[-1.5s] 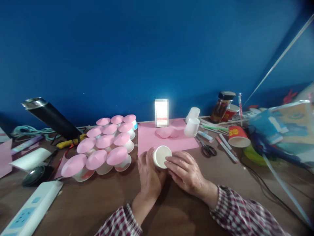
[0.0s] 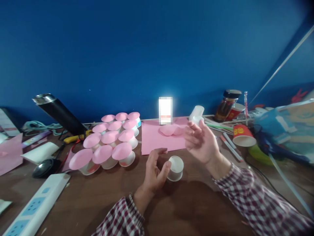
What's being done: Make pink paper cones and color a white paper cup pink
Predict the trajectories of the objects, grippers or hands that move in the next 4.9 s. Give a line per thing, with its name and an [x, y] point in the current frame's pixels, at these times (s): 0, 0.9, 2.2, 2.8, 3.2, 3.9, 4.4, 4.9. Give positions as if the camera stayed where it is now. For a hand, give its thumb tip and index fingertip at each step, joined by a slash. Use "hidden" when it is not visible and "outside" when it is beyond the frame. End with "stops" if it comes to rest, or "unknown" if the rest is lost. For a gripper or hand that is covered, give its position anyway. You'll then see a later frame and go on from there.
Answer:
white paper cup: [175, 168] [175, 168] [175, 168] [175, 168] [176, 168] [173, 161] stops
white marker with pink end: [230, 147] [230, 147] [230, 147] [230, 147] [229, 147] [188, 147] [180, 144] [180, 139]
pink marker cap: [239, 159] [239, 159] [239, 159] hidden hidden [187, 164] hidden hidden
left hand: [167, 161]/[166, 151] [170, 164]/[170, 159] [161, 158]/[162, 149] [161, 157]/[162, 149] [184, 180]/[171, 150] [175, 168]/[170, 149] [177, 169]/[167, 149] [176, 169]/[169, 151]
right hand: [198, 120]/[191, 124] [179, 123]/[170, 133] [187, 149]/[189, 151] [231, 148]/[231, 147] [229, 151]/[229, 150] [187, 154]/[186, 152] [181, 156]/[179, 148] [182, 154]/[180, 149]

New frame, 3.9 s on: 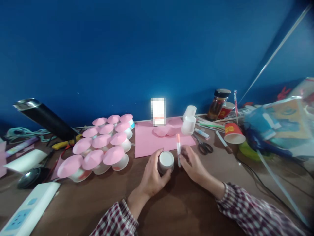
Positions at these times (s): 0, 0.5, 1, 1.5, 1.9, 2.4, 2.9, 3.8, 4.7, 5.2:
white marker with pink end: [179, 148] [171, 146] [172, 140] [172, 141] [171, 142] [173, 140] [171, 141] [177, 147] [172, 154] [189, 169]
pink marker cap: [180, 165] hidden hidden hidden hidden hidden hidden hidden hidden [165, 164]
left hand: [169, 169]/[163, 150] [171, 170]/[161, 150] [170, 170]/[163, 152] [169, 170]/[164, 152] [169, 168]/[163, 152] [169, 168]/[162, 151] [168, 167]/[161, 151] [172, 165]/[167, 148] [160, 150]/[159, 145] [161, 158]/[162, 154]
right hand: [180, 155]/[179, 153] [174, 157]/[172, 149] [175, 154]/[174, 149] [175, 152]/[174, 146] [175, 153]/[174, 146] [177, 152]/[176, 147] [177, 153]/[176, 147] [177, 152]/[176, 146] [175, 152]/[174, 144] [181, 172]/[180, 150]

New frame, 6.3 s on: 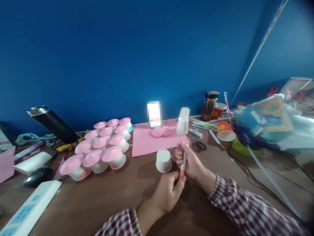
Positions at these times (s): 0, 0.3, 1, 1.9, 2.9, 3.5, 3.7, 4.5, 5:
white paper cup: [164, 161] [164, 161] [164, 161] [164, 161] [164, 161] [164, 161] [164, 161] [154, 154] [152, 153]
white marker with pink end: [184, 159] [185, 161] [186, 162] [187, 164] [193, 182] hidden hidden hidden [191, 143]
pink marker cap: [182, 174] [182, 175] [183, 174] [184, 175] [183, 179] [202, 147] stops
left hand: [185, 177]/[183, 188] [186, 177]/[181, 188] [186, 175]/[177, 187] [186, 173]/[186, 186] [188, 184]/[190, 188] [184, 182]/[183, 171] [169, 173]/[165, 161] [152, 154]/[149, 148] [146, 148]/[154, 146]
right hand: [181, 139]/[179, 147] [180, 141]/[180, 148] [184, 139]/[186, 146] [182, 141]/[184, 147] [186, 183]/[181, 180] [204, 148]/[201, 149] [208, 142]/[206, 142] unknown

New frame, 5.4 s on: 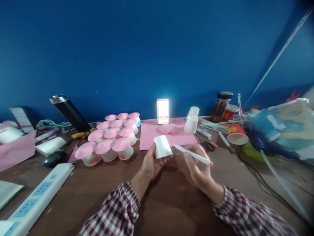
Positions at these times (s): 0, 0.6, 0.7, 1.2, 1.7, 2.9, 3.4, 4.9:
white marker with pink end: [194, 155] [192, 166] [192, 166] [193, 166] [192, 162] [189, 159] stops
left hand: [155, 143]/[163, 142] [154, 142]/[163, 142] [155, 142]/[164, 142] [155, 144]/[165, 142] [157, 143]/[166, 144] [161, 145]/[168, 147] stops
right hand: [185, 153]/[186, 153] [184, 164]/[182, 165] [184, 164]/[181, 163] [185, 164]/[182, 162] [184, 160]/[182, 158] [180, 159]/[179, 155] [180, 158]/[179, 155] [180, 160]/[179, 159]

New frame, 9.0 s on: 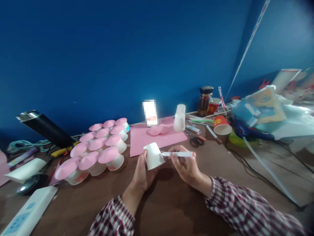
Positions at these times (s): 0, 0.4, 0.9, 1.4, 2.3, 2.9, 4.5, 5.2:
white marker with pink end: [178, 154] [178, 155] [178, 156] [182, 151] [175, 163] [174, 162] [177, 157] [177, 154]
left hand: [147, 149]/[160, 149] [147, 149]/[159, 148] [147, 149]/[158, 148] [146, 148]/[155, 148] [148, 149]/[154, 148] [150, 150]/[154, 148] [147, 150]/[153, 149] [146, 149]/[153, 151]
right hand: [171, 154]/[170, 154] [171, 155]/[169, 156] [172, 155]/[171, 160] [177, 148]/[174, 150] [167, 165]/[165, 164] [167, 165]/[165, 163] [170, 158]/[169, 160] [171, 155]/[171, 159]

